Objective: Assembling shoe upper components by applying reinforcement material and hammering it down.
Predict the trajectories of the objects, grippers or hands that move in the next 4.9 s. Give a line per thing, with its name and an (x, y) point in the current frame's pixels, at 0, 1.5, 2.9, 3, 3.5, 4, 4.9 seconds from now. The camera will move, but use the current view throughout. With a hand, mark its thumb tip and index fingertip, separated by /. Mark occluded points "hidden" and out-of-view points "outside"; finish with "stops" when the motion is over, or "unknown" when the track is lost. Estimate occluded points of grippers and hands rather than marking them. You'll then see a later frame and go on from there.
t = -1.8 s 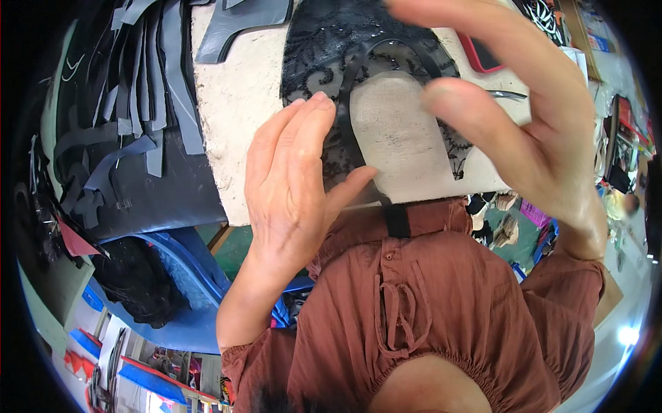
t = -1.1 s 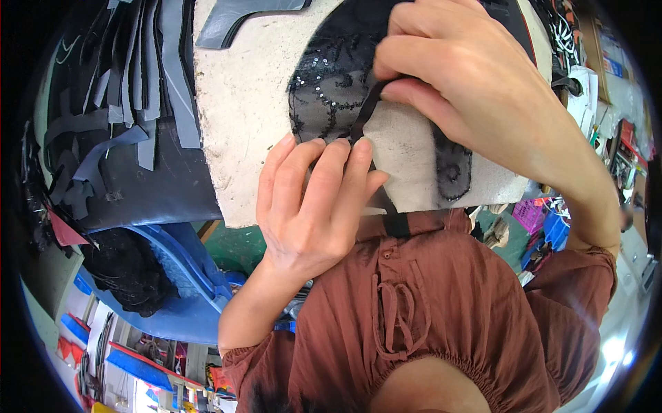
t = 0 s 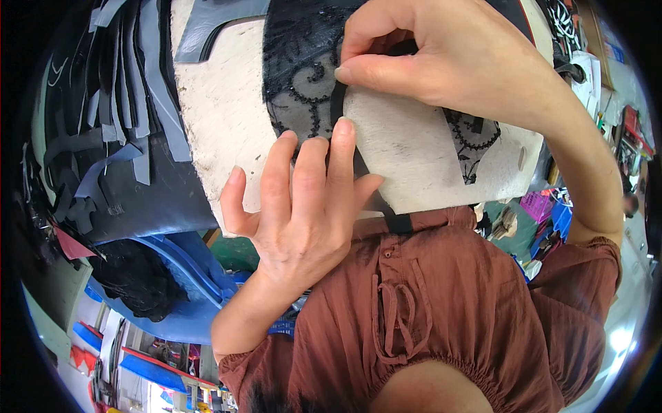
black lace shoe upper: (310, 50) (333, 24) (379, 17) (388, 16) stops
thin black trim strip: (339, 91) (377, 64) (417, 69) (423, 65) (430, 66) (420, 60) (414, 64)
left hand: (368, 177)/(335, 129) (326, 140)/(338, 86) (344, 109)/(391, 59) (345, 108)/(392, 60) (349, 112)/(378, 58) (336, 105)/(385, 59) (356, 97)/(395, 58)
right hand: (370, 65)/(388, 73) (424, 43)/(425, 65) (486, 180)/(475, 99) (498, 167)/(485, 91) (562, 152)/(543, 118) (527, 137)/(525, 123) (486, 164)/(501, 132)

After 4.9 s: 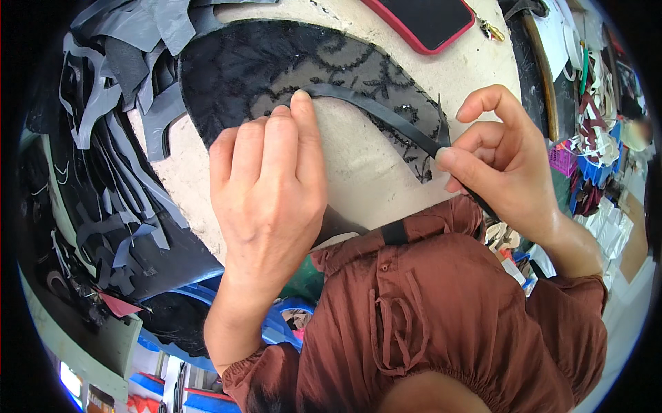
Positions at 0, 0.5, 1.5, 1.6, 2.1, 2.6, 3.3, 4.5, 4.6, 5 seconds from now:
black lace shoe upper: (279, 60) (274, 58) (282, 52) (282, 51) (277, 53) (274, 54) (273, 60) (269, 66) stops
thin black trim strip: (326, 91) (338, 95) (382, 122) (385, 123) (402, 131) (409, 133) (413, 126) (388, 115) (385, 112) (384, 108)
left hand: (291, 143)/(305, 95) (302, 147)/(306, 92) (323, 142)/(332, 89) (326, 142)/(331, 89) (357, 129)/(330, 90) (380, 144)/(330, 89) (394, 162)/(329, 92) (387, 165)/(327, 96) stops
right hand: (443, 156)/(452, 114) (424, 172)/(435, 168) (422, 187)/(436, 189) (424, 184)/(439, 186) (421, 184)/(441, 189) (421, 181)/(433, 182) (451, 139)/(455, 127) (440, 165)/(423, 141) (441, 168)/(418, 142) (443, 173)/(413, 148)

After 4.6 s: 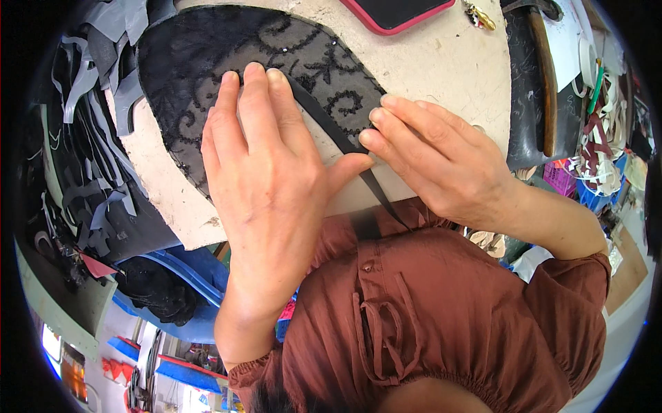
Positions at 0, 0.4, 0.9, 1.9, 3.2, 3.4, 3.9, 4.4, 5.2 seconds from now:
black lace shoe upper: (240, 43) (241, 47) (233, 53) (269, 44) (156, 356) stops
thin black trim strip: (302, 95) (301, 90) (181, 93) outside stops
black U-shaped reinforcement piece: hidden hidden hidden (63, 217) (52, 325) (78, 365) (96, 360) outside (196, 158)
gray backing film: hidden hidden hidden hidden (66, 311) (94, 337) (131, 301) (69, 174) (81, 214)
left hand: (339, 154)/(274, 77) (345, 154)/(277, 75) (215, 174)/(206, 145) (84, 235)/(83, 232) unknown
right hand: (403, 164)/(375, 132) (403, 170)/(368, 138) (372, 120)/(305, 93) (339, 56)/(289, 42) unknown

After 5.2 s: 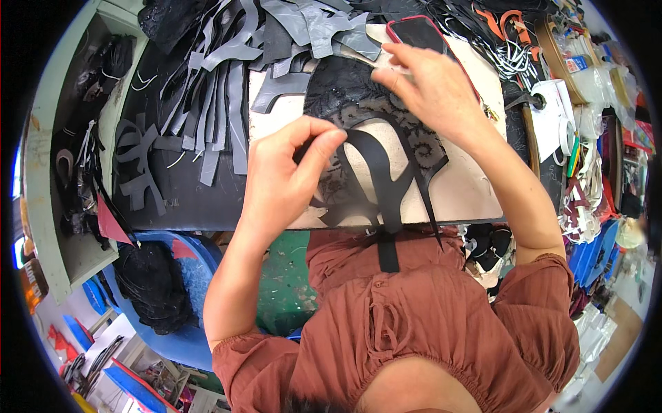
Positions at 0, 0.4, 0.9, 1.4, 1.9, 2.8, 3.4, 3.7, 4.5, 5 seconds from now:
black lace shoe upper: (357, 95) (466, 146) (558, 104) (392, 63) (352, 84) (344, 92) (329, 88) (326, 91) (309, 107) (308, 119)
thin black trim strip: (378, 116) (457, 160) (547, 123) (406, 96) (356, 112) (354, 117) (323, 129) (328, 119) stops
black U-shaped reinforcement piece: (357, 139) (436, 321) (362, 119) (389, 104) (389, 104) (389, 104) (327, 94) (324, 93) (310, 115) (316, 117)
left hand: (335, 141)/(335, 143) (397, 363)/(408, 334) (375, 168)/(374, 127) (276, 102)/(265, 45) (302, 132)/(295, 115) (309, 137)/(299, 123) (309, 133)/(300, 122) (307, 131)/(298, 121) (304, 193)/(297, 169) (364, 267)/(335, 204)
right hand: (374, 81)/(387, 69) (539, 156)/(540, 141) (622, 151)/(619, 138) (462, 30)/(431, 42) (389, 96)/(388, 101) (383, 104)/(392, 96) (370, 137)/(338, 113) (358, 133)/(360, 130) (329, 160)/(315, 123) (337, 156)/(320, 127)

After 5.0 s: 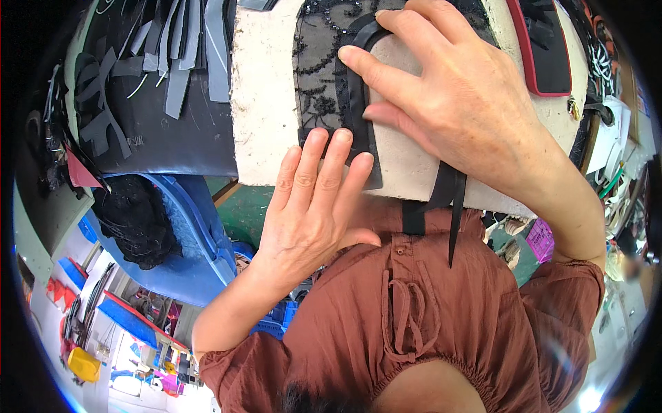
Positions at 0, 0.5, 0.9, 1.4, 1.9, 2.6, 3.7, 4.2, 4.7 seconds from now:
black lace shoe upper: (336, 26) (443, 10) outside (441, 23) (452, 21) outside outside outside outside
thin black trim strip: (367, 33) (454, 67) (454, 39) (443, 44) (447, 47) (435, 42) outside (356, 63) outside
black U-shaped reinforcement piece: (360, 26) (482, 112) (480, 78) (466, 73) (472, 81) (468, 46) outside (342, 66) outside
wooden-handled hammer: (590, 129) (590, 129) (590, 129) (590, 129) (590, 129) (633, 168) (500, 5) (445, 29) (424, 110)
left hand: (375, 239)/(355, 155) (423, 95)/(457, 44) (433, 49)/(440, 2) (454, 93)/outside (454, 112)/outside (444, 124)/outside (310, 51)/(319, 23) (299, 48)/(304, 1) (307, 48)/(302, 7)
right hand: (377, 92)/(358, 43) (558, 99)/(556, 79) (476, 178)/(489, 178) (463, 169)/(470, 172) (462, 199)/(480, 204) (617, 168)/(634, 154) (494, 25)/outside (452, 53)/(453, 28) (439, 130)/(428, 108)

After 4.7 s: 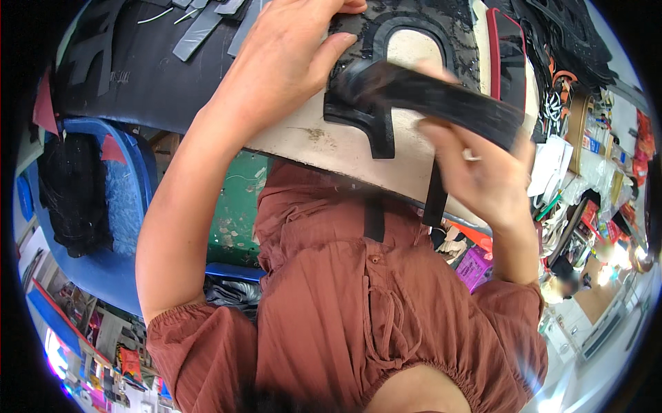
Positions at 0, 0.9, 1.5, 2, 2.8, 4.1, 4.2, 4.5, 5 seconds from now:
black lace shoe upper: (398, 10) (422, 0) (473, 17) (572, 28) (574, 29) (574, 29) (574, 29) (574, 29) hidden
thin black trim strip: (409, 21) (419, 21) (465, 41) (568, 23) hidden hidden hidden hidden hidden
black U-shaped reinforcement piece: (409, 17) (420, 17) (510, 33) (578, 28) hidden hidden hidden hidden hidden
wooden-handled hammer: (440, 103) (555, 181) (564, 169) (564, 169) (564, 169) (564, 169) (564, 169) (564, 169) hidden
thin black strip with white backing: hidden hidden hidden hidden hidden hidden (548, 68) (566, 67) (556, 132)
left hand: (344, 37)/(356, 5) outside unknown
right hand: (431, 129)/(430, 109) (547, 180)/(558, 175) (568, 85)/(586, 67) (600, 79)/(600, 78) unknown

